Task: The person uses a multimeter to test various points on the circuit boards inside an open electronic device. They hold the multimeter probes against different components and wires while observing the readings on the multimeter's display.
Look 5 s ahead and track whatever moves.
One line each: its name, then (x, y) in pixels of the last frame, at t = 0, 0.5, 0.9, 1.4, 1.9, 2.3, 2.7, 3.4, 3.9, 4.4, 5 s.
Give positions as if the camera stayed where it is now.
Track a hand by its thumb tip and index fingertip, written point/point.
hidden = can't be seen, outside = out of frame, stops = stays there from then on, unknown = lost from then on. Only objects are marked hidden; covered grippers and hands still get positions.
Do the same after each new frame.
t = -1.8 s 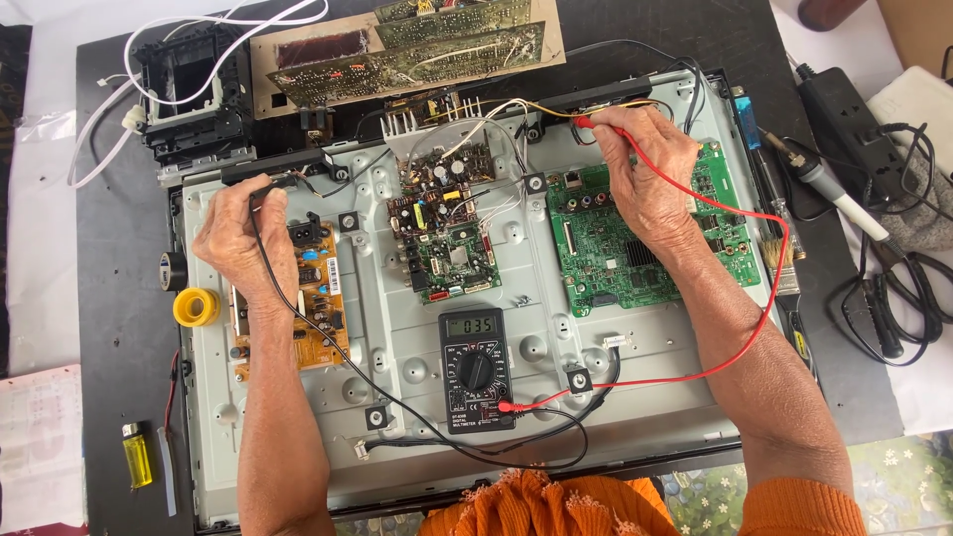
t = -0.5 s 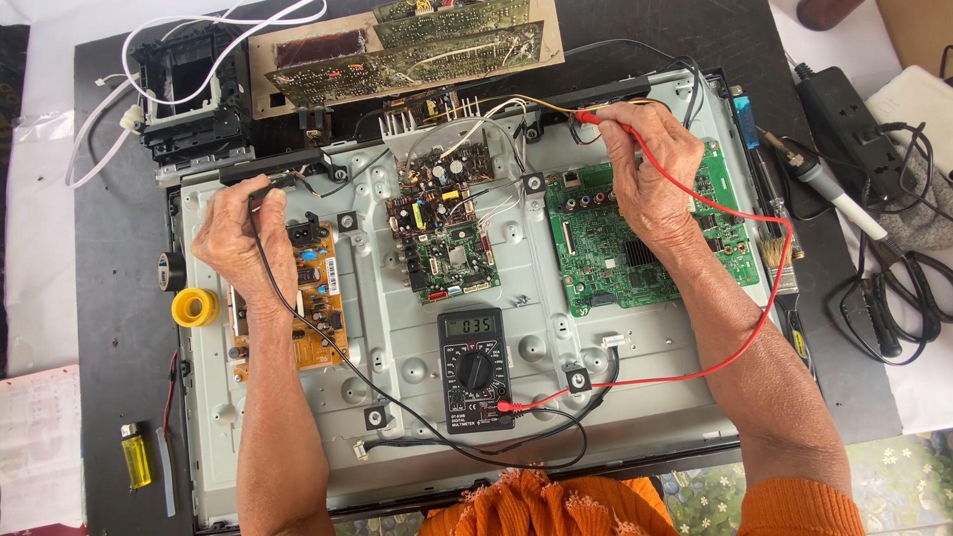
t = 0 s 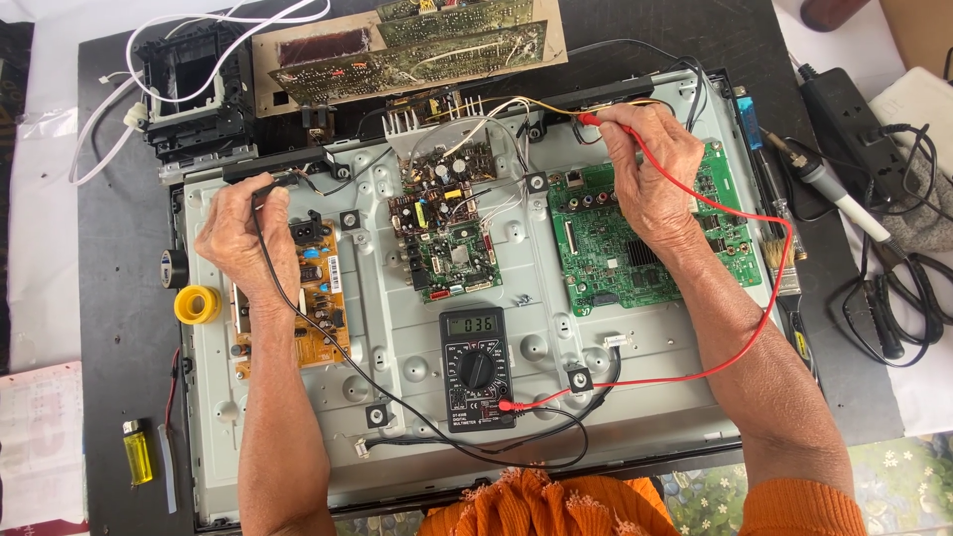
red multimeter probe: (590, 119) (587, 119) (586, 122) (589, 119) (590, 119) (590, 119) (587, 120) (591, 121) (604, 122) (616, 120) (617, 121)
right hand: (603, 117)/(596, 113) (600, 119)/(594, 114) (599, 121)/(592, 116) (605, 116)/(599, 114) (605, 117)/(599, 114) (603, 118)/(597, 114) (602, 118)/(596, 114) (611, 120)/(601, 118) (618, 123)/(611, 117) (629, 125)/(619, 120) (630, 124)/(621, 119)

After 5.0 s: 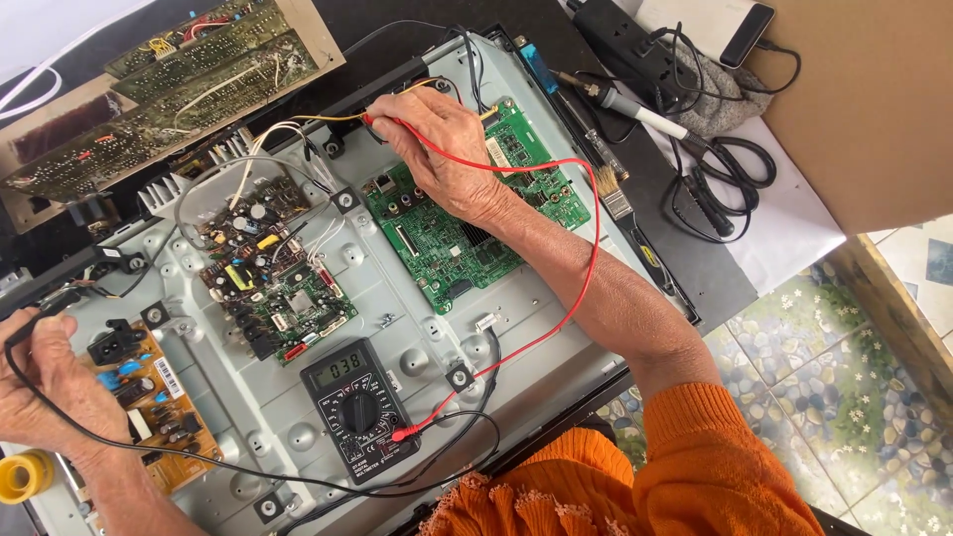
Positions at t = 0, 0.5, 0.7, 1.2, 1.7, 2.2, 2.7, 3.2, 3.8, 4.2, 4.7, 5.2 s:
red multimeter probe: (369, 119) (359, 125) (344, 126) (352, 129) stops
black multimeter probe: (51, 310) (45, 306) (31, 318) (29, 321) (17, 325) (19, 322) stops
left hand: (41, 321)/(39, 313) (38, 313)/(29, 312) (35, 318)/(28, 320) (24, 322)/(17, 319) (20, 322)/(8, 322) (15, 321)/(12, 320) (28, 320)/(23, 316) (30, 321)/(21, 318) (15, 320)/(17, 319) (21, 319)/(16, 317) stops
right hand: (383, 118)/(373, 115) (373, 124)/(361, 115) (364, 122)/(352, 114) (369, 120)/(361, 116) stops

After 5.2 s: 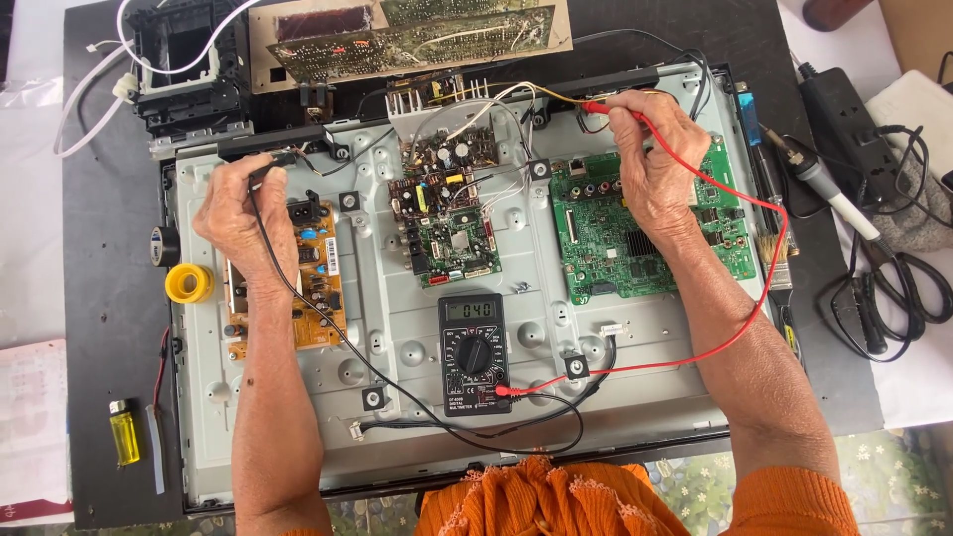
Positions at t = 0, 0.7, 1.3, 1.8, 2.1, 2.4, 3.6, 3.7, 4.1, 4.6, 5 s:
red multimeter probe: (597, 107) (576, 148) (503, 215) (503, 210) (503, 208) (502, 209) (503, 207) (503, 207) (499, 216) (504, 205) (503, 208)
black multimeter probe: (276, 164) (263, 161) (417, 218) (417, 216) (414, 220) (411, 218) (422, 227) stops
left hand: (274, 166)/(271, 160) (261, 160)/(255, 154) (427, 216)/(427, 205) (425, 217)/(427, 207) (422, 218)/(422, 211) (418, 218)/(419, 212) (430, 225)/(432, 217) stops
right hand: (617, 108)/(611, 102) (614, 138)/(595, 142) (519, 210)/(510, 208) (521, 206)/(512, 204) (523, 205)/(514, 202) (521, 206)/(512, 204) (522, 208)/(513, 204) (522, 207)/(514, 204) (518, 211)/(511, 210) (522, 205)/(518, 202) (520, 205)/(516, 202)

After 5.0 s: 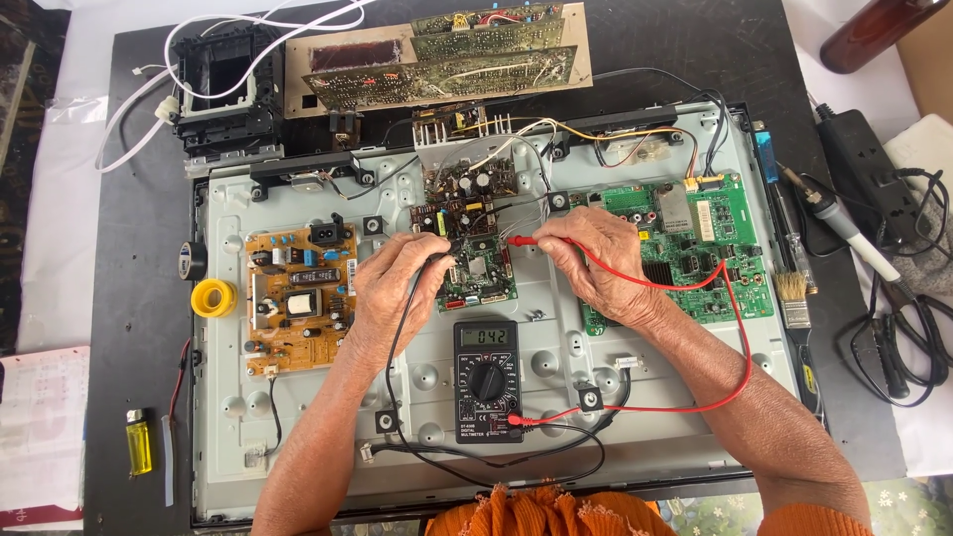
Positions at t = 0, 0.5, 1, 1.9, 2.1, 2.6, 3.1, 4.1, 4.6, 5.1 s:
black multimeter probe: (442, 255) (442, 253) (442, 254) (443, 256) (444, 257) (445, 255) (443, 255) (402, 245) (445, 263) (409, 230)
left hand: (450, 254)/(450, 245) (449, 253)/(449, 245) (449, 254)/(450, 245) (449, 254)/(449, 248) (450, 254)/(450, 247) (450, 254)/(451, 246) (450, 255)/(450, 246) (396, 253)/(402, 245) (451, 264)/(455, 252) (404, 236)/(406, 228)

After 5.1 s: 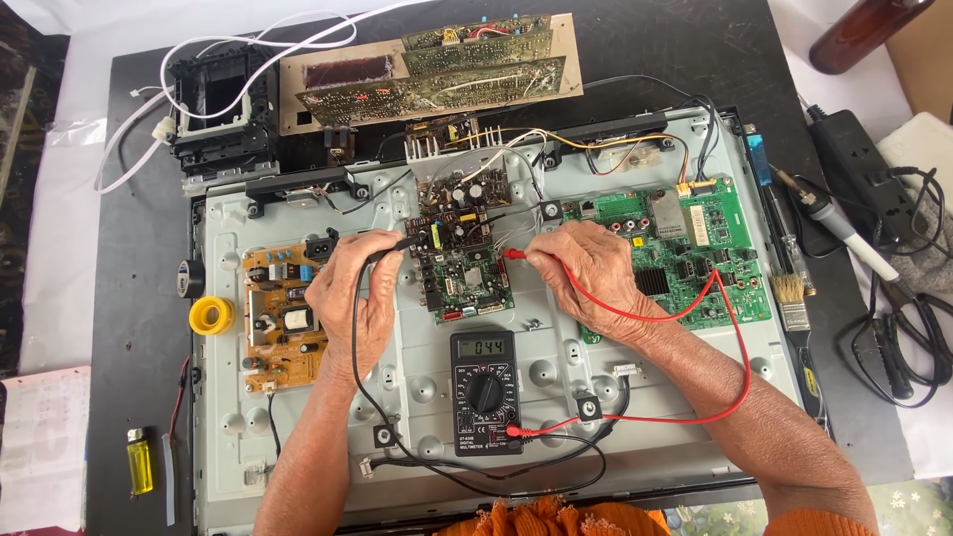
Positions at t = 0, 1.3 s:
black multimeter probe: (399, 246) (431, 268)
left hand: (395, 251)/(397, 243) (436, 271)/(438, 261)

